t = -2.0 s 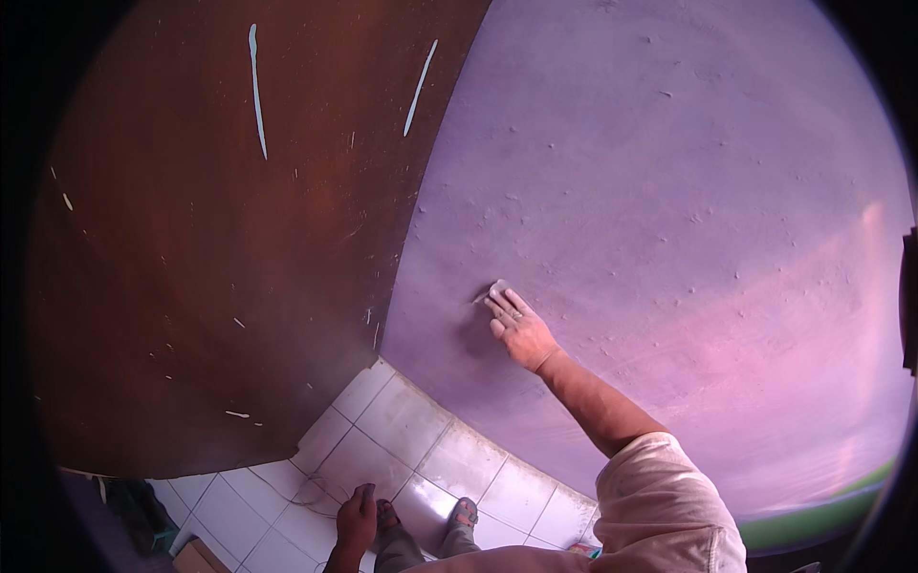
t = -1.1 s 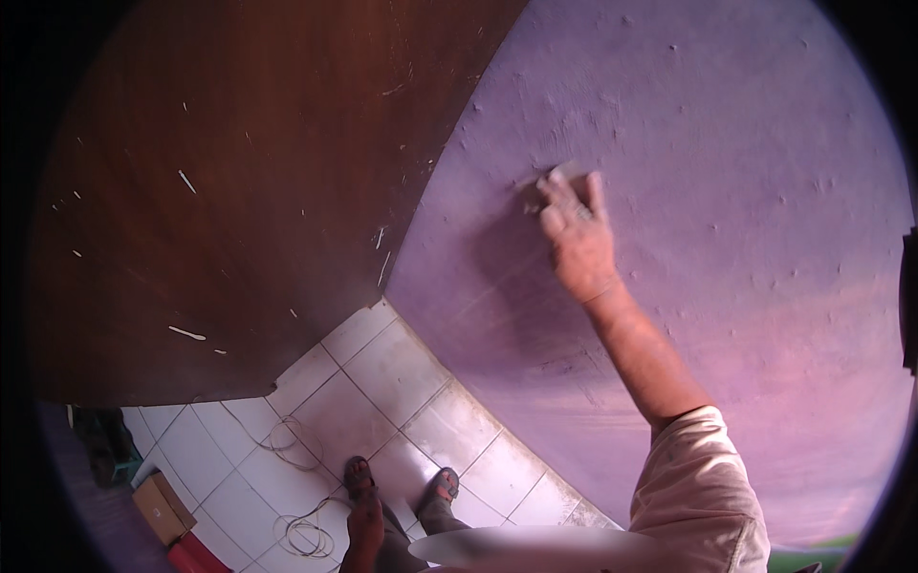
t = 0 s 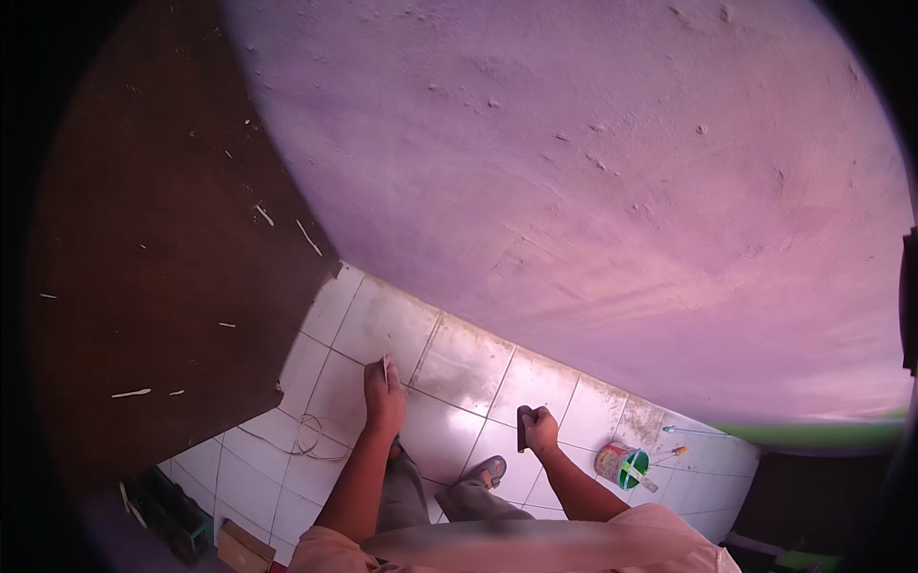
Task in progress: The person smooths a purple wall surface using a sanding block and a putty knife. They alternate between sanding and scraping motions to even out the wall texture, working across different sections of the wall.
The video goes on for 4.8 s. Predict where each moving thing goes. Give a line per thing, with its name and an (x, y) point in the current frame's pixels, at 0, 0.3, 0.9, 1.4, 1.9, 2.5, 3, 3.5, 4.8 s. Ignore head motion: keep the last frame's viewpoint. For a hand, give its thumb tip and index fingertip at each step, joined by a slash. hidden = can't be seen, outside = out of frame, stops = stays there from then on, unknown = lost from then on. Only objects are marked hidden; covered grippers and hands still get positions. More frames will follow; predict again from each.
folded piece of sandpaper: (524, 427) (547, 443) (485, 408) (490, 384) (480, 368) (493, 345) (630, 373) (629, 337) (666, 387)
putty knife with teal handle: (386, 372) (443, 307) (488, 311) (483, 311) (486, 302) (481, 294) (480, 289) (565, 271) (563, 275)
left hand: (390, 367)/(390, 361) (447, 304)/(428, 277) (487, 299)/(481, 270) (481, 300)/(482, 275) (484, 293)/(485, 269) (479, 295)/(485, 270) (492, 282)/(495, 267) (579, 266)/(577, 252) (579, 276)/(570, 252)
right hand: (523, 416)/(531, 416) (544, 433)/(550, 433) (484, 402)/(489, 403) (485, 385)/(488, 385) (473, 374)/(475, 372) (484, 358)/(492, 358) (613, 365)/(615, 375) (621, 337)/(623, 345) (686, 395)/(679, 389)

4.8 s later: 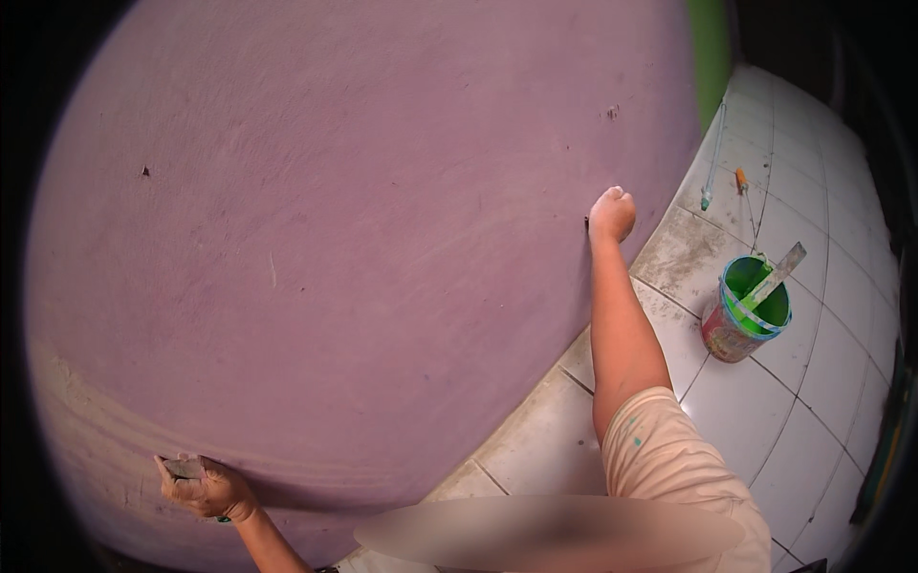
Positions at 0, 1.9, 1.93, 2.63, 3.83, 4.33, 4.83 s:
folded piece of sandpaper: (590, 222) (527, 126) (543, 118) hidden hidden (514, 262) (482, 290)
right hand: (609, 176)/(599, 192) (556, 104)/(558, 130) (553, 102)/(556, 128) (640, 173)/(630, 189) (596, 258)/(582, 269) (506, 269)/(509, 288) (472, 294)/(477, 313)

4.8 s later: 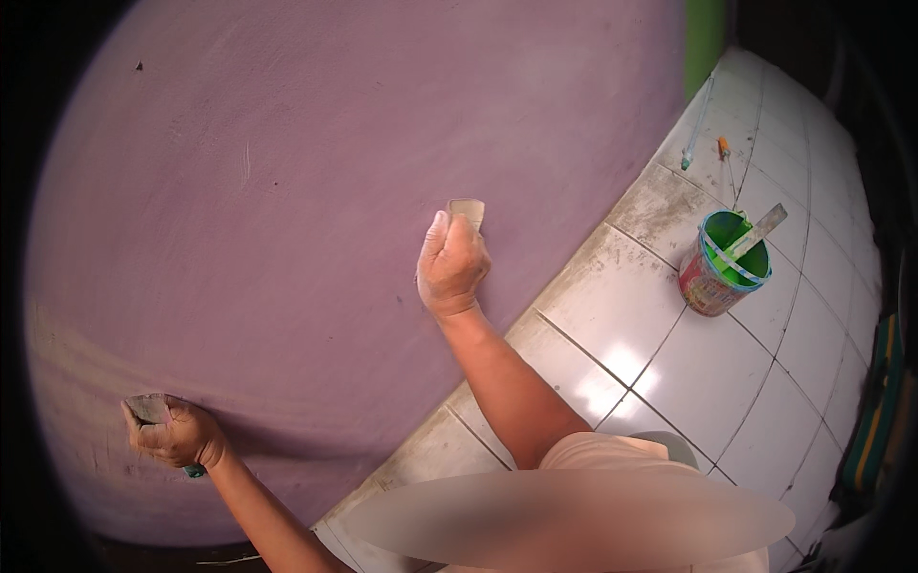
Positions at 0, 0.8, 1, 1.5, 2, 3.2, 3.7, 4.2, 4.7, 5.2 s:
folded piece of sandpaper: (465, 215) (474, 201) (476, 198) (535, 273) (599, 327) (569, 368) stops
putty knife with teal handle: (153, 413) (151, 405) (152, 409) (148, 395) (405, 447) (511, 289) (557, 201) (295, 185) (204, 27) (174, 35)
left hand: (152, 387)/(128, 402) (154, 378)/(128, 402) (153, 379)/(126, 401) (150, 377)/(125, 396) (384, 405)/(414, 412) (217, 362)/(152, 368) (225, 363)/(164, 369) (232, 356)/(170, 363) (247, 347)/(174, 356) (253, 401)/(180, 382)
right hand: (455, 214)/(459, 235) (540, 188)/(531, 205) (440, 200)/(447, 225) (558, 251)/(546, 259) (572, 315)/(582, 323) (505, 295)/(503, 260) (542, 217)/(554, 181) (300, 216)/(266, 154) (197, 76)/(210, 27) (170, 102)/(176, 48)

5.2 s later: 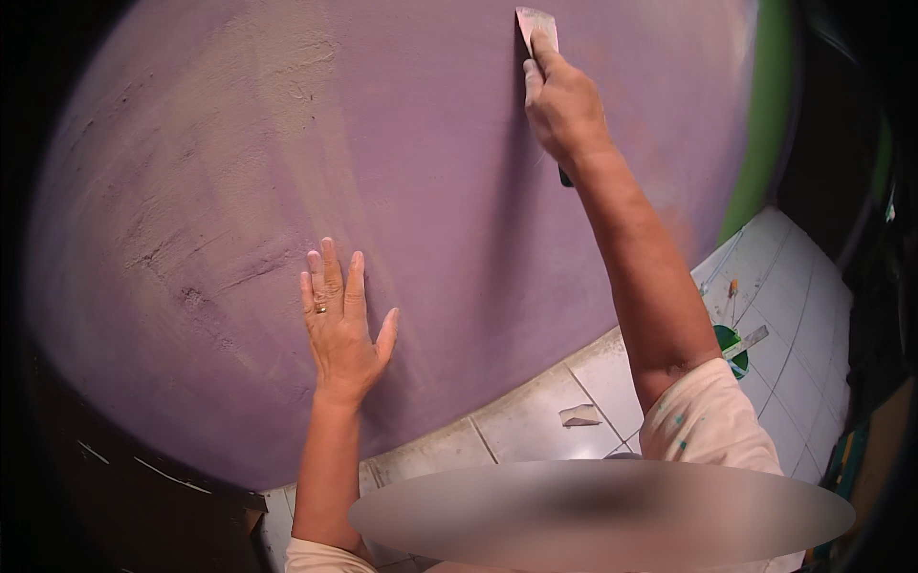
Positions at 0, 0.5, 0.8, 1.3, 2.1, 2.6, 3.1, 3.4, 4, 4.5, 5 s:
putty knife with teal handle: (542, 57) (435, 285) (347, 186) (346, 80) (445, 377) (452, 317) (423, 266) (333, 129) (358, 295) (277, 333) (233, 309)
left hand: (387, 313)/(347, 255) (298, 347)/(217, 312) (314, 360)/(231, 305) (308, 362)/(229, 310) (288, 349)/(216, 306) (322, 363)/(234, 307) (330, 359)/(233, 309) (324, 365)/(232, 311) (292, 365)/(207, 320) (245, 375)/(184, 328) (233, 384)/(181, 334)
right hand: (518, 90)/(525, 60) (445, 322)/(425, 267) (345, 214)/(335, 157) (338, 106)/(348, 59) (462, 396)/(449, 370) (450, 329)/(441, 303) (416, 271)/(415, 223) (322, 164)/(333, 111) (353, 304)/(326, 264) (284, 348)/(258, 307) (248, 339)/(227, 294)

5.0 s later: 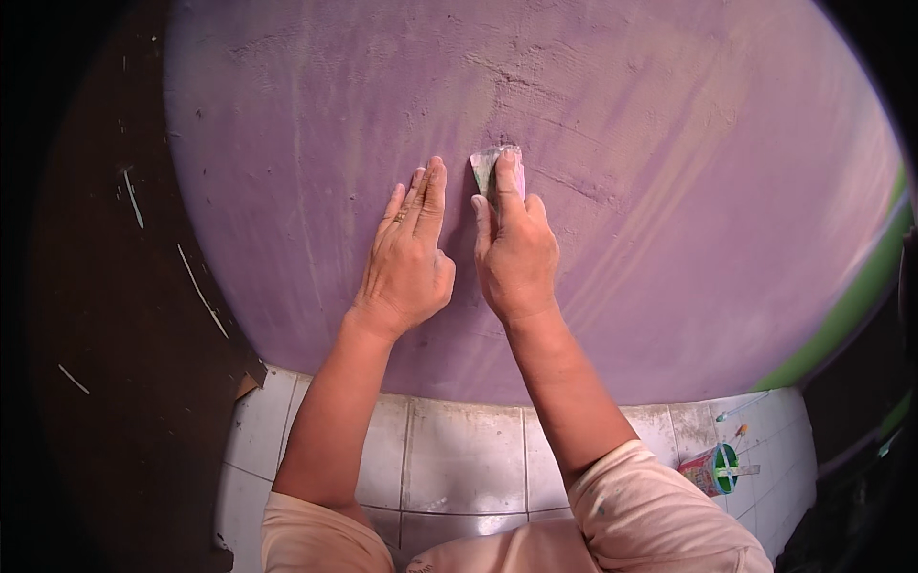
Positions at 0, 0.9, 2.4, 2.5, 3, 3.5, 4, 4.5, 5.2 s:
putty knife with teal handle: (498, 186) (514, 218) (493, 164) (490, 175) (649, 67) (654, 212) (593, 285) (507, 342) (452, 352)
left hand: (435, 250)/(439, 162) (447, 255)/(444, 160) (438, 253)/(432, 163) (442, 253)/(435, 162) (447, 196)/(420, 134) (486, 339)/(514, 312) (412, 320)/(409, 312) (393, 325)/(377, 316) (374, 299)/(379, 312)
right hand: (485, 222)/(507, 171) (500, 226)/(521, 179) (481, 202)/(498, 150) (484, 212)/(498, 159) (630, 88)/(653, 59) (653, 221)/(656, 199) (567, 266)/(582, 272) (478, 337)/(481, 336) (441, 344)/(444, 341)

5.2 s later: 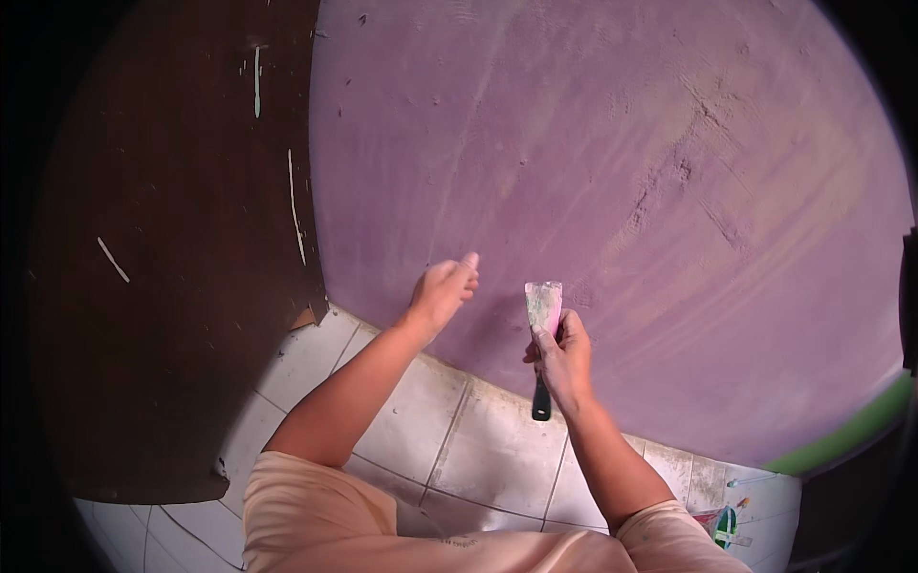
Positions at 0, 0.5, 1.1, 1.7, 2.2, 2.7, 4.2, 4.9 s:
putty knife with teal handle: (544, 338) (495, 281) (518, 258) (524, 240) (527, 262) (517, 219) (532, 322) (562, 333)
left hand: (481, 265)/(476, 279) (504, 230)/(512, 244) (523, 187)/(528, 214) (527, 175)/(531, 202) (525, 191)/(533, 221) (519, 162)/(517, 191) (411, 320)/(398, 318) (365, 264)/(386, 286)
right hand: (534, 328)/(538, 325) (479, 311)/(473, 317) (503, 293)/(504, 299) (509, 289)/(514, 288) (514, 307)/(523, 300) (510, 277)/(519, 266) (550, 339)/(555, 330) (559, 359)/(567, 357)

